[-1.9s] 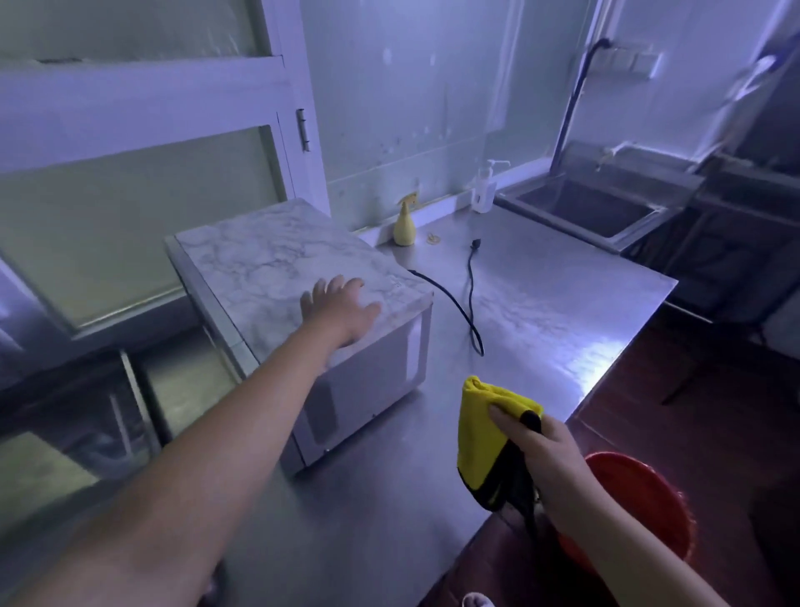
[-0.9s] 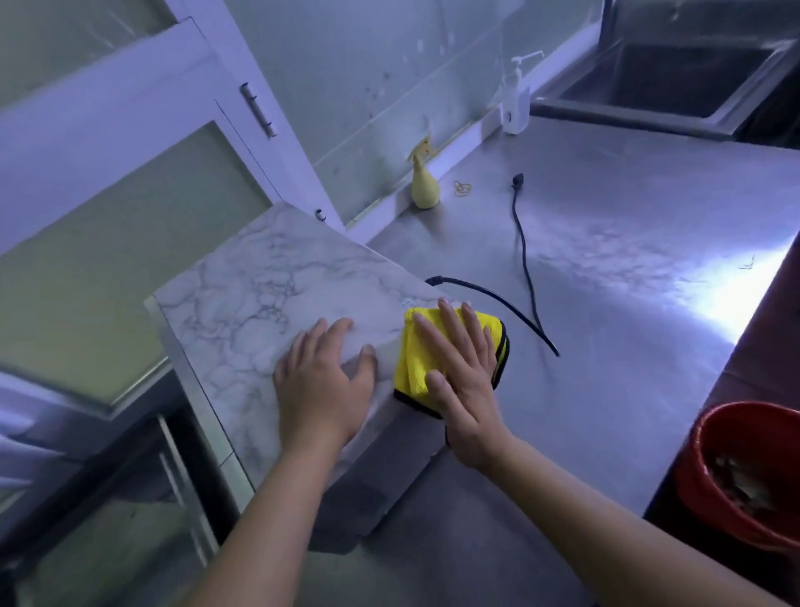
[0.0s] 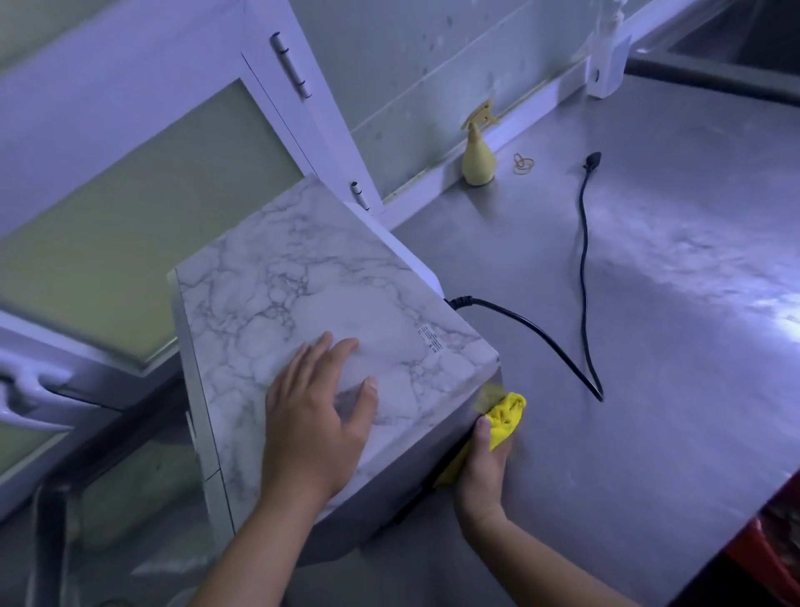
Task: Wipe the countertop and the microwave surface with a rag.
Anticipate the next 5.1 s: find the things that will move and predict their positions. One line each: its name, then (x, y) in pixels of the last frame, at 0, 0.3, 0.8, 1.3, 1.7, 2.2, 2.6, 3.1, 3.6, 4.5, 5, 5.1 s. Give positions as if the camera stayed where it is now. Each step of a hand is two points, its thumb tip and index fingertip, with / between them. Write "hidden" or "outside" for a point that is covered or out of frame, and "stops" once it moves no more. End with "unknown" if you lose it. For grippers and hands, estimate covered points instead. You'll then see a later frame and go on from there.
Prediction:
yellow rag with black trim: (490, 433) (494, 438) (485, 565) outside (521, 429) (439, 469) (483, 441) (507, 425) (436, 469) (467, 566) (385, 530) (390, 537)
left hand: (367, 383)/(357, 343) (366, 383)/(355, 343) (363, 379)/(348, 342) (363, 380)/(350, 343) (364, 374)/(352, 337) (363, 372)/(351, 338) (365, 374)/(352, 339) (356, 375)/(348, 344) (351, 373)/(348, 343) (349, 370)/(346, 342) (345, 365)/(349, 337) (343, 364)/(348, 334)
right hand: (483, 418)/(514, 398) (511, 390)/(500, 398) (530, 492)/(472, 518) (566, 594)/(563, 582) (484, 430)/(514, 383) (389, 458)/(456, 432) (476, 413)/(463, 406) (495, 400)/(486, 373) (398, 523)/(398, 455) (457, 533)/(454, 527) (353, 532)/(393, 496) (365, 539)/(385, 514)

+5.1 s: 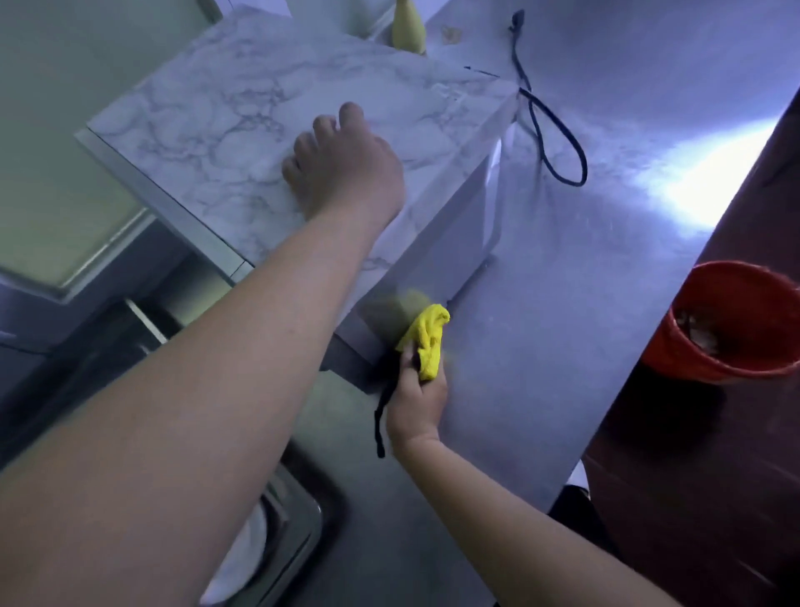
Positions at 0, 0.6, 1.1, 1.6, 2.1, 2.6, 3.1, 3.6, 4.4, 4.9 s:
yellow rag with black trim: (425, 340) (496, 200) (368, 336) (390, 380) (508, 247) (419, 352) (418, 456) (573, 381) (668, 170) (627, 244)
left hand: (358, 136)/(351, 117) (337, 156)/(354, 143) (303, 185)/(320, 152) (297, 185)/(322, 155) (295, 185)/(320, 154) (296, 185)/(318, 152) (300, 183)/(323, 154) (294, 184)/(311, 154) (285, 194)/(255, 170) (296, 193)/(252, 179)
right hand: (403, 344)/(413, 329) (469, 199)/(474, 195) (318, 381)/(341, 318) (369, 404)/(368, 381) (501, 227)/(497, 225) (410, 340)/(421, 325) (422, 437)/(407, 450) (584, 375)/(575, 373) (690, 181)/(679, 155) (560, 63)/(539, 65)

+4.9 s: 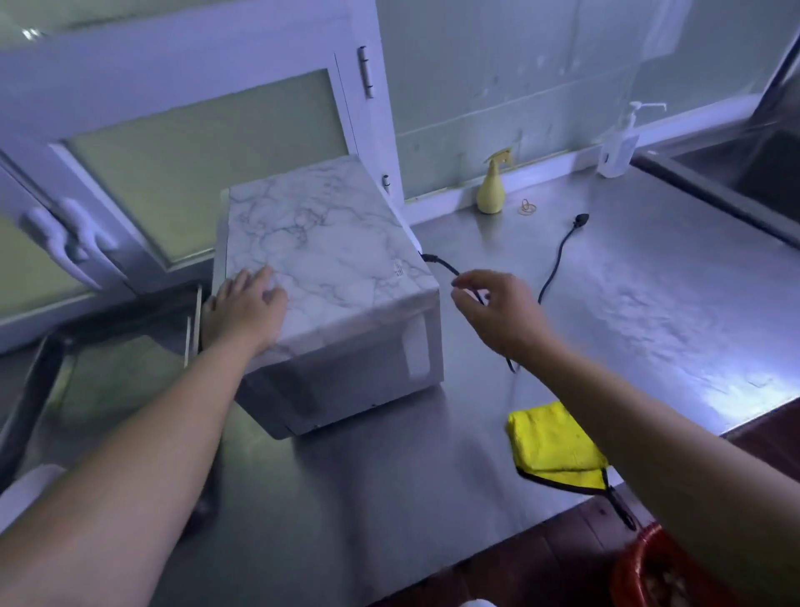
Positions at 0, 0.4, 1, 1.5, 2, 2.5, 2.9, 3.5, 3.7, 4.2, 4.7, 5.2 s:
marble-topped microwave: (328, 288) (328, 288) (333, 291) (357, 299) (368, 317) (373, 317) (373, 315) (380, 291) (381, 285) (335, 260) (312, 253) (302, 256)
left hand: (274, 289)/(267, 267) (276, 290)/(265, 270) (276, 289)/(265, 269) (278, 299)/(286, 275) (282, 304)/(288, 277) (273, 297)/(284, 275) (291, 315)/(277, 293) (351, 375)/(357, 345) (329, 370)/(339, 346) (194, 331)/(207, 316) (153, 295)/(166, 282) (149, 285)/(162, 272)
right hand: (454, 293)/(451, 286) (347, 245)/(390, 222) (356, 238)/(404, 217) (373, 269)/(440, 253) (344, 331)/(402, 302) (355, 303)/(374, 261) (444, 232)/(451, 208) (423, 262)/(414, 264) (411, 261)/(402, 262) (317, 260)/(328, 263) (269, 254)/(278, 258) (264, 258)/(268, 261)

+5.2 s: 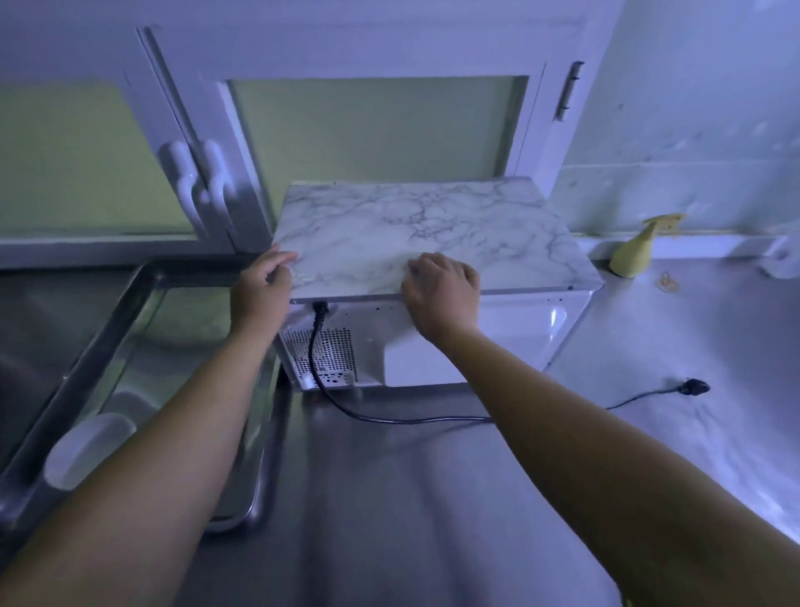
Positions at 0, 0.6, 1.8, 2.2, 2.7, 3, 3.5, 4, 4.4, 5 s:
yellow rag with black trim: (669, 593) (669, 593) (669, 593) (669, 593) (669, 593) (669, 593) (669, 593) (669, 593) (678, 603) (693, 551)
marble-topped microwave: (431, 275) (407, 281) stops
black power cord: (462, 419) (486, 421) outside outside outside outside (312, 570) stops
left hand: (279, 270)/(294, 258) (483, 442)/(477, 411) (661, 547)/(628, 493) outside outside outside (236, 555)/(245, 543) (445, 598)/(462, 592) (486, 586)/(502, 580) (659, 563)/(666, 553)
right hand: (412, 279)/(410, 280) (713, 574)/(705, 554) (726, 446)/(706, 429) outside outside (217, 562)/(201, 570) (436, 578)/(423, 576) (703, 601)/(693, 585) (724, 587)/(707, 566) (718, 532)/(729, 512)

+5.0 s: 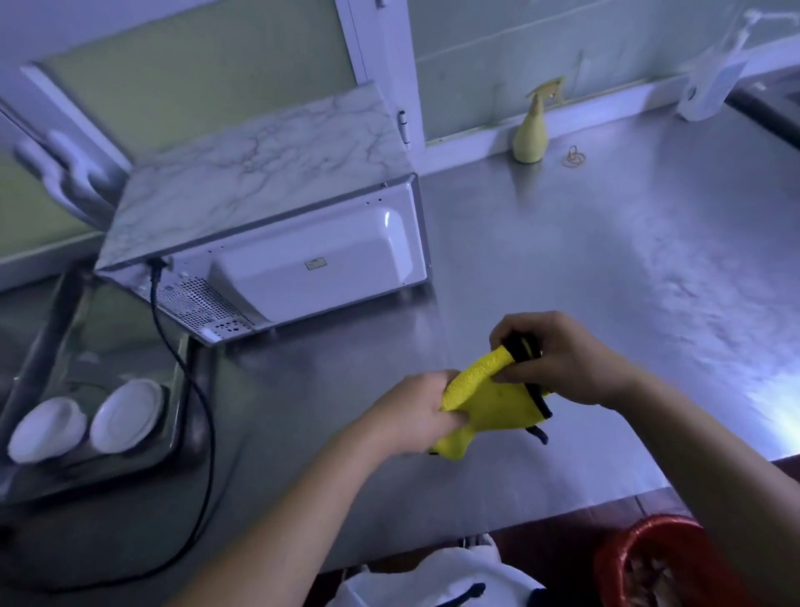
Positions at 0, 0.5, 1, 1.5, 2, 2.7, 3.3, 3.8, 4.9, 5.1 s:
yellow rag with black trim: (492, 398) (427, 370) (404, 392) (417, 389) (423, 218) (400, 191) (421, 229) (403, 288) (441, 332) (450, 242)
left hand: (462, 414)/(468, 404) (408, 422)/(443, 357) (265, 305)/(283, 320) (324, 174)/(320, 149) (326, 168)/(320, 147) stops
right hand: (497, 376)/(497, 357) (421, 356)/(408, 370) (416, 349)/(397, 345) (416, 339)/(418, 340) (420, 206)/(436, 181) (397, 177)/(425, 166) (423, 211)/(426, 209) (418, 261)/(422, 262) (442, 307)/(447, 304) (447, 220)/(452, 220)

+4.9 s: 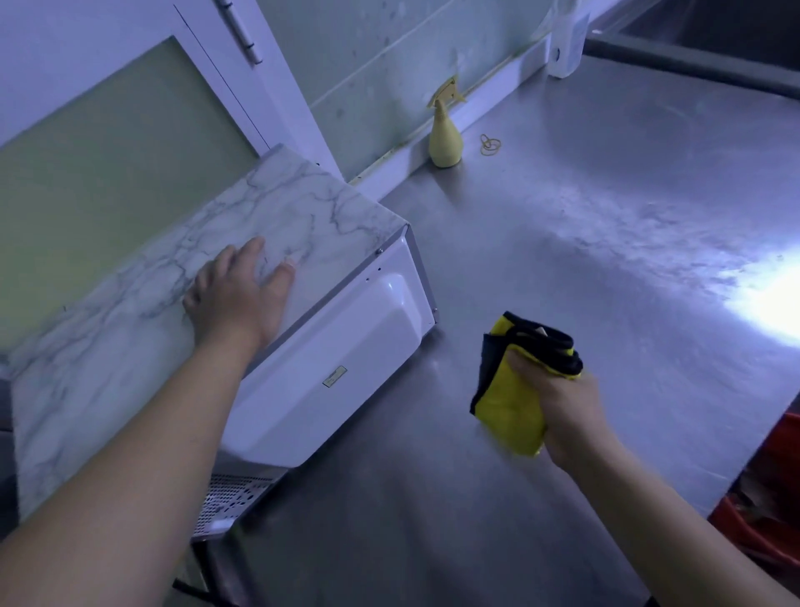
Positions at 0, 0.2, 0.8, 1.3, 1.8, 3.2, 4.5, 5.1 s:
yellow rag with black trim: (521, 380) (504, 281) (374, 286) (375, 292) (468, 403) (382, 244) (404, 446) (374, 334)
right hand: (509, 353)/(514, 348) (490, 259)/(493, 257) (353, 305)/(401, 220) (358, 298)/(401, 240) (471, 408)/(453, 405) (360, 268)/(402, 205) (407, 401)/(391, 411) (362, 375)/(348, 320)

